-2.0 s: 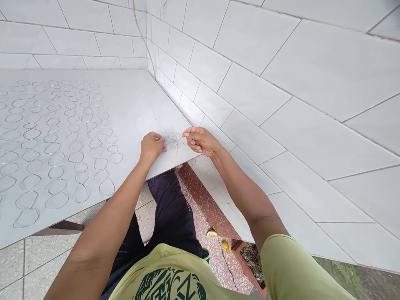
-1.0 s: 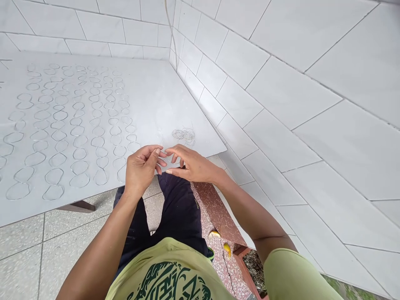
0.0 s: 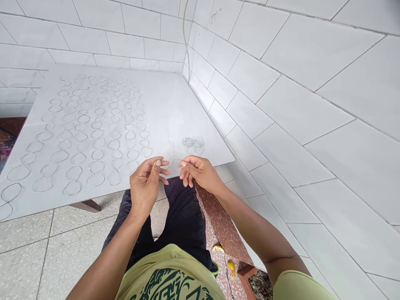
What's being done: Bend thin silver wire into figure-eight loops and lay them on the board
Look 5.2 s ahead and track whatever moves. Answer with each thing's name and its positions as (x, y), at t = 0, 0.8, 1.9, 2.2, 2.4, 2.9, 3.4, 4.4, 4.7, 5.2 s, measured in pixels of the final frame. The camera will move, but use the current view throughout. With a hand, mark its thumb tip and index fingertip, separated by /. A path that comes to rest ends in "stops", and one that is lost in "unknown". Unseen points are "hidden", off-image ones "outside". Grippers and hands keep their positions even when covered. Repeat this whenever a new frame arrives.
silver wire figure-eight loop: (172, 164) (153, 171) (150, 166) stops
silver wire figure-eight loop: hidden hidden hidden hidden (197, 136) (196, 131) (204, 126) (203, 132) (189, 135) (163, 150)
left hand: (161, 161)/(165, 160) (158, 188)/(160, 186) (157, 210)/(157, 213) (155, 212)/(156, 213) (153, 213)/(154, 214) (156, 220)/(157, 219) (158, 221)/(159, 220) (180, 204)/(183, 197) (174, 189)/(173, 182) (167, 163)/(170, 171)
right hand: (181, 161)/(180, 167) (152, 159)/(156, 165) (209, 143)/(207, 145) (200, 138)/(202, 139) (198, 133)/(200, 135) (199, 124)/(200, 127) (205, 119)/(208, 126) (204, 130)/(209, 130) (189, 128)/(196, 138) (164, 143)/(168, 153)

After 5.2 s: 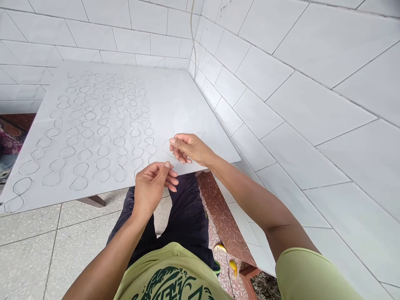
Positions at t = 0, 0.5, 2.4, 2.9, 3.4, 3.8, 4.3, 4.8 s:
silver wire figure-eight loop: (169, 148) (165, 154) (149, 79) stops
length of thin silver wire: hidden hidden hidden hidden (204, 124) (201, 113) (173, 133) (144, 183)
right hand: (169, 141)/(173, 151) (168, 156)/(171, 160) (163, 83)/(166, 86) (198, 125)/(207, 130) (200, 121)/(207, 126) (210, 104)/(210, 112) (179, 138)/(175, 144) (151, 182)/(147, 189)

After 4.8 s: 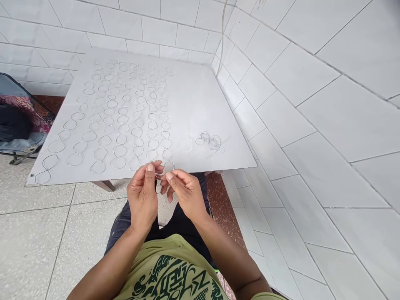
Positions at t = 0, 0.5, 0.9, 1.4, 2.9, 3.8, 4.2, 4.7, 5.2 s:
length of thin silver wire: (159, 174) (163, 174) (165, 175) (168, 175) (168, 195) (167, 193) (166, 190) (169, 190) (171, 183)
left hand: (150, 167)/(159, 165) (159, 176)/(164, 177) (163, 182)/(168, 174) (164, 181)/(168, 176) (171, 198)/(166, 205) (167, 194)/(163, 201) (165, 192)/(163, 197) (164, 192)/(162, 197) (156, 191)/(152, 198)
right hand: (167, 174)/(161, 180) (168, 175)/(168, 172) (170, 179)/(163, 169) (172, 179)/(169, 172) (170, 195)/(177, 192) (177, 189)/(172, 190) (178, 189)/(171, 188) (186, 190)/(176, 188) (194, 188)/(188, 176)

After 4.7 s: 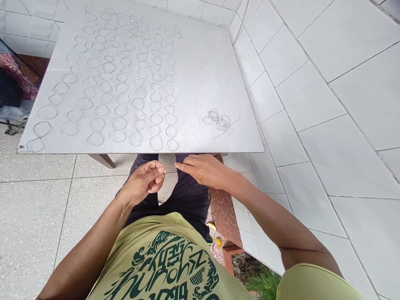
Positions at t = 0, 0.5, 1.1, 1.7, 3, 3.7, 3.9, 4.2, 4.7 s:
left hand: (165, 168)/(162, 173) (157, 167)/(152, 173) (162, 169)/(159, 175) (165, 170)/(164, 175) (166, 172)/(166, 176) (165, 171)/(165, 174) (164, 170)/(164, 173) (163, 169)/(162, 171) (165, 174)/(165, 177)
right hand: (187, 169)/(178, 167) (197, 166)/(191, 155) (182, 166)/(185, 163) (171, 166)/(183, 174) (180, 169)/(169, 162) (179, 166)/(168, 160) (179, 166)/(169, 158) (183, 166)/(178, 159) (174, 166)/(172, 170)

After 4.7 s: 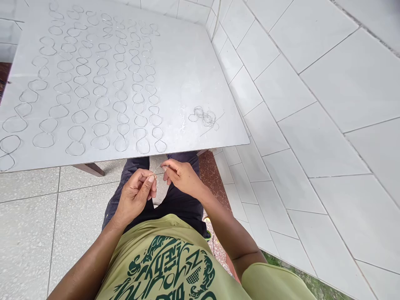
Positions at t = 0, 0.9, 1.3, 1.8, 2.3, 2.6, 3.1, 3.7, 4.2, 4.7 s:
left hand: (154, 178)/(156, 181) (156, 178)/(156, 180) (153, 174)/(152, 179) (156, 176)/(155, 180) (161, 178)/(159, 183) (161, 181)/(159, 186) (153, 171)/(159, 184) (159, 176)/(162, 188) (162, 180)/(160, 186) (163, 188)/(160, 196)
right hand: (164, 168)/(163, 173) (161, 168)/(163, 167) (169, 179)/(163, 162) (168, 184)/(170, 184) (168, 181)/(172, 182) (168, 180)/(172, 182) (166, 181)/(171, 182) (164, 183)/(171, 183) (164, 187)/(165, 183) (165, 180)/(170, 181)

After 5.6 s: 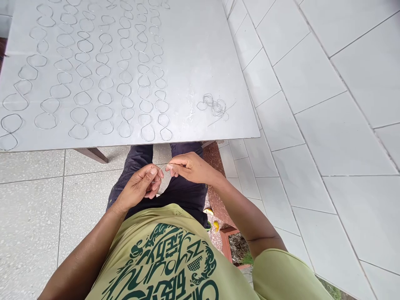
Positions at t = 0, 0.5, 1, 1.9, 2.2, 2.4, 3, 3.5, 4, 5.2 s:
length of thin silver wire: (162, 167) (156, 168) (159, 169) (149, 167) (149, 167) (148, 167) (148, 171) (150, 166) (153, 161) (158, 173)
left hand: (157, 170)/(162, 177) (161, 179)/(158, 161) (160, 181)/(161, 167) (156, 175)/(156, 171) (155, 176)/(154, 172) (153, 177)/(156, 169) (154, 175)/(156, 175) (156, 177)/(157, 166) (154, 173)/(154, 169) (154, 171)/(155, 163)
right hand: (168, 167)/(173, 177) (165, 166)/(171, 178) (165, 170)/(172, 183) (159, 174)/(160, 188) (160, 176)/(159, 191) (158, 177)/(160, 193) (157, 180)/(159, 180) (160, 175)/(161, 175) (162, 174)/(161, 176) (160, 180)/(159, 183)

